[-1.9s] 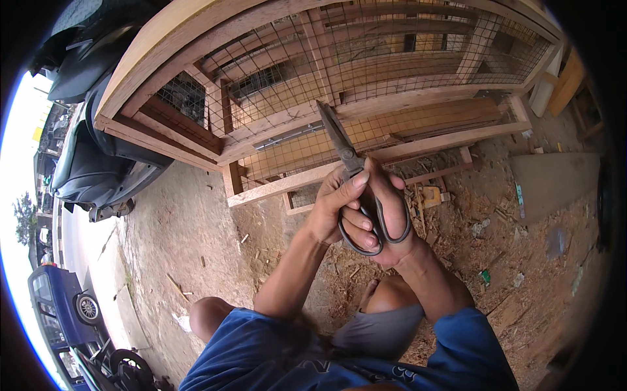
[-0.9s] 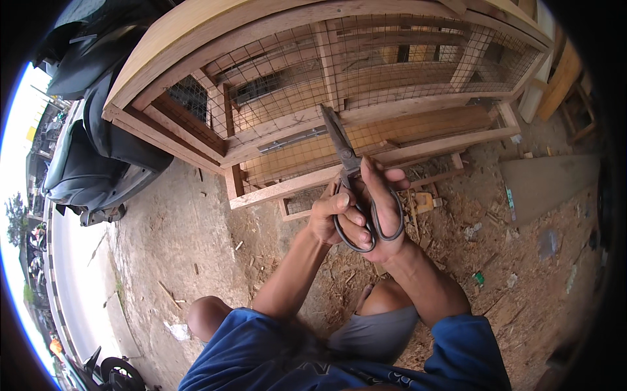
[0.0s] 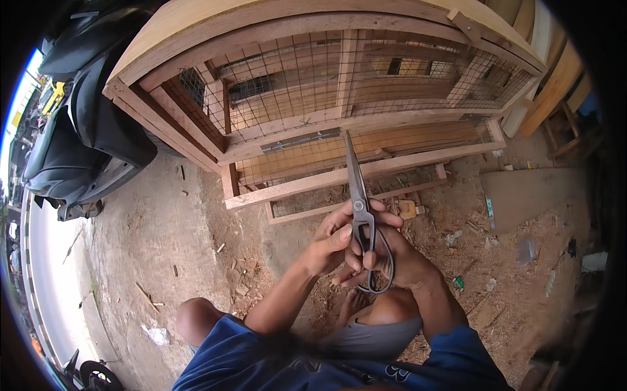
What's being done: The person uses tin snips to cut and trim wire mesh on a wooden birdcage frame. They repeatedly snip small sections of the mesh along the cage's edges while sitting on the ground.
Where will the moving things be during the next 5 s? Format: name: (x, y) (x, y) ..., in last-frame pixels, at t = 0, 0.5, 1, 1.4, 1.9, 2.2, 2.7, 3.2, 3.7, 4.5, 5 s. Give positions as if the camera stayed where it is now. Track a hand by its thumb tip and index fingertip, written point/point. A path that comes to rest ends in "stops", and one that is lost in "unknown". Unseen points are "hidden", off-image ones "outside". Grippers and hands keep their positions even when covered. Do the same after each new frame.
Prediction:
large metal tin snips: (361, 210) (354, 252) (298, 276) (302, 296) (291, 281) (276, 262) (283, 302) (284, 305) (285, 307) stops
left hand: (362, 233)/(383, 200) (327, 265)/(334, 277) (267, 288)/(277, 290) (267, 300)/(277, 309) (250, 283)/(259, 292) (255, 274)/(253, 273) (266, 300)/(261, 296) (268, 303)/(261, 298) (270, 306)/(261, 301) (269, 309)/(260, 305) (269, 312)/(261, 306)
right hand: (358, 249)/(354, 247) (327, 312)/(364, 288) (305, 312)/(288, 309) (310, 309)/(298, 300) (345, 276)/(337, 282) (372, 169)/(371, 155) (325, 124)/(328, 110) (323, 121)/(325, 117) (319, 126)/(323, 114) (311, 142)/(314, 119) (309, 140)/(307, 122)

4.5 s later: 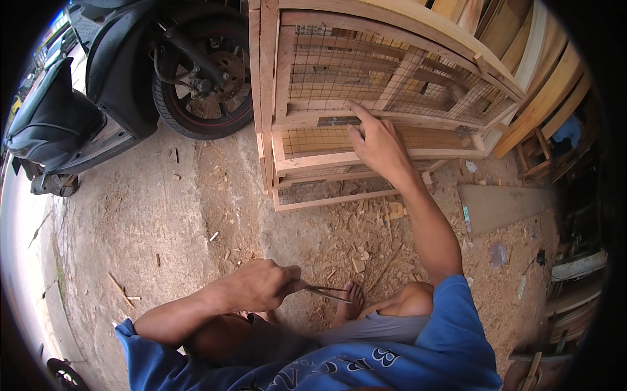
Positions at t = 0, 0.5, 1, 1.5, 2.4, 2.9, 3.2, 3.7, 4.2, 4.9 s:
right hand: (351, 129)/(353, 112) (352, 126)/(352, 112) (362, 136)/(359, 110) (366, 121)/(370, 112) (354, 117)/(350, 108) (354, 117)/(354, 102) (357, 116)/(357, 109) (353, 125)/(349, 104) (347, 125)/(347, 101) (372, 164)/(374, 155)

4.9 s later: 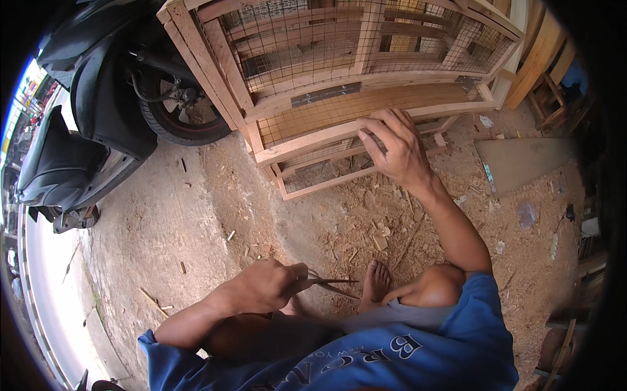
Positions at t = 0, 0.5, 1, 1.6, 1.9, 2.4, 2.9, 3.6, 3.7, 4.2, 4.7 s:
large metal tin snips: (318, 281) (316, 272) (316, 270) (330, 260) (342, 257) (360, 253) (355, 178) (367, 141) (367, 140) (355, 131) (339, 139)
left hand: (307, 286)/(300, 282) (304, 275)/(302, 271) (310, 275)/(301, 273) (311, 267)/(308, 264) (338, 274)/(335, 271) (344, 249)/(341, 251) (316, 203)/(332, 204) (329, 180)/(323, 164) (339, 158)/(330, 141) (347, 129)/(330, 106) (334, 130)/(321, 104)
right hand: (364, 135)/(364, 125) (322, 148)/(329, 114) (301, 153)/(315, 108) (352, 130)/(346, 110) (372, 294)/(335, 289) (405, 199)/(394, 178) (388, 209)/(384, 176) (366, 146)/(354, 144) (366, 145)/(356, 148) (356, 141)/(343, 136) (343, 143)/(321, 139)

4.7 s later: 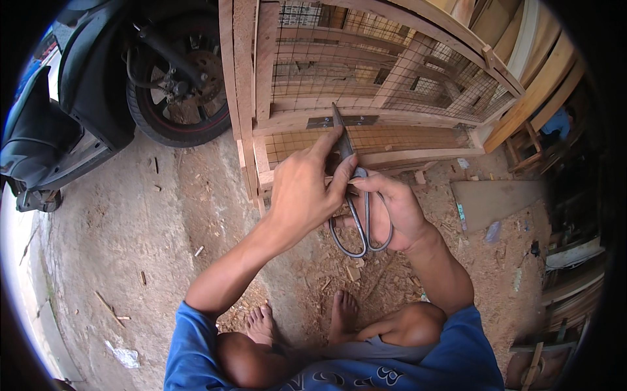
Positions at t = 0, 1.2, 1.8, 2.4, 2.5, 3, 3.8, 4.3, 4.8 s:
large metal tin snips: (352, 171) (342, 168) (339, 172) (340, 174) (335, 179) (337, 173) (339, 174) (335, 173) (332, 180)
left hand: (348, 161)/(336, 131) (323, 141)/(319, 125) (335, 154)/(327, 129) (336, 152)/(326, 134) (334, 150)/(322, 132) (334, 153)/(324, 126) (336, 157)/(325, 128) (333, 154)/(324, 123) (326, 144)/(317, 129)
right hand: (360, 177)/(333, 168) (340, 171)/(318, 166) (330, 174)/(311, 160) (330, 178)/(314, 167) (325, 183)/(310, 173) (327, 179)/(311, 164) (328, 179)/(309, 164) (325, 175)/(308, 164) (320, 192)/(304, 190)

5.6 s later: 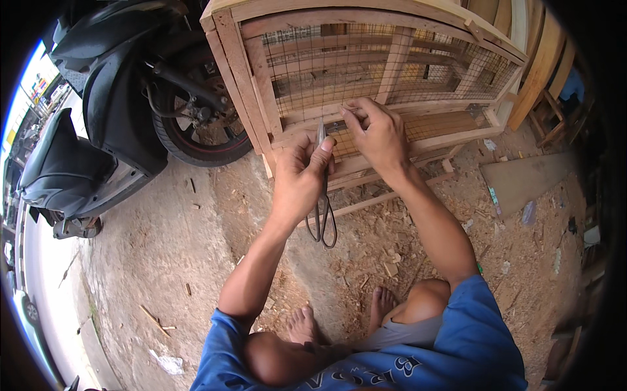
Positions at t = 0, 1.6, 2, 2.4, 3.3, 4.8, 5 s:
large metal tin snips: (322, 181) (405, 244) (400, 242) (409, 237) (475, 180) (420, 148) (424, 147)
left hand: (330, 140)/(334, 145) (412, 203)/(408, 213) (421, 211)/(405, 209) (427, 215)/(406, 216) (471, 160)/(476, 163) (401, 122)/(413, 119) (403, 122)/(416, 118)
right hand: (346, 112)/(351, 109) (421, 258)/(382, 253) (393, 252)/(380, 247) (409, 251)/(393, 255) (482, 202)/(465, 211) (426, 152)/(428, 184) (429, 151)/(439, 180)

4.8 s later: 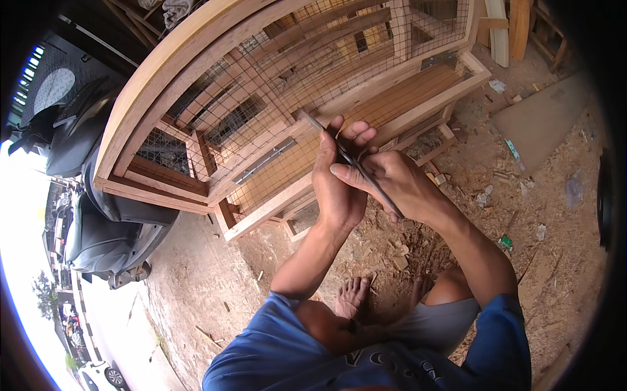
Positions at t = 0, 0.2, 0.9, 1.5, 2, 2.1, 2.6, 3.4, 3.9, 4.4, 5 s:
large metal tin snips: (348, 158) (350, 157) (348, 160) (344, 154) (342, 140) (343, 135) (340, 132) (337, 140) (335, 142) (337, 148) (356, 159)
left hand: (318, 136)/(340, 120) (319, 135)/(343, 116) (315, 136)/(339, 116) (316, 127)/(340, 111) (320, 116)/(346, 107) (321, 114)/(347, 106) (320, 110)/(348, 105) (325, 136)/(364, 125) (312, 143)/(358, 129) (383, 183)/(377, 154) (401, 196)/(377, 168)
right hand: (338, 172)/(371, 197) (340, 171)/(379, 191) (336, 178)/(371, 196) (331, 169)/(365, 191) (330, 155)/(363, 180) (332, 150)/(367, 178) (332, 140)/(366, 172) (327, 146)/(356, 176) (321, 148)/(351, 175) (329, 159)/(364, 185) (349, 173)/(373, 203)

